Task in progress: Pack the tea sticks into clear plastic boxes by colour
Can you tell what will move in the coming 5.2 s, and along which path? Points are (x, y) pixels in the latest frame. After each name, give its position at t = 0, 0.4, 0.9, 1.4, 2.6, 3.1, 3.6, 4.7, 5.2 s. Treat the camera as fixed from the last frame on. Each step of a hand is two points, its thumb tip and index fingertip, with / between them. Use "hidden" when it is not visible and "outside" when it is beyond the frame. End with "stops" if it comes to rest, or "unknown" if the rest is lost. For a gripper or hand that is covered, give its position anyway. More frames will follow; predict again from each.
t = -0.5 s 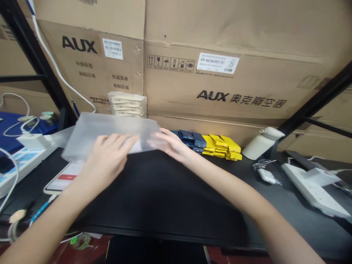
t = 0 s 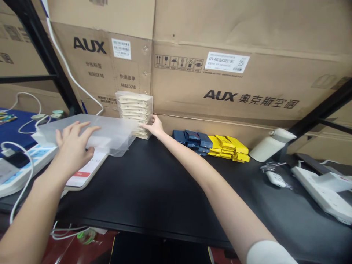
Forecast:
empty clear plastic box: (88, 134) (104, 130) (107, 127) stops
clear plastic box of beige tea sticks: (135, 115) (173, 99) (204, 148) (202, 152) (170, 157) (173, 159) (186, 174) (169, 174) (158, 199)
bunch of beige tea sticks: hidden hidden hidden hidden hidden hidden (203, 178) (227, 171) (211, 163)
left hand: (94, 140)/(99, 130) (106, 143)/(106, 124) (137, 136)/(132, 117) (171, 158)/(168, 146) (148, 135)/(156, 136) (151, 138)/(159, 139) (162, 146)/(163, 144) (149, 158)/(155, 153) (142, 167)/(150, 161)
right hand: (140, 126)/(148, 116) (173, 122)/(184, 112) (218, 153)/(210, 147) (210, 166)/(205, 153) (210, 159)/(207, 164) (205, 165)/(201, 163) (191, 176)/(189, 164) (219, 169)/(210, 163) (204, 166)/(203, 154)

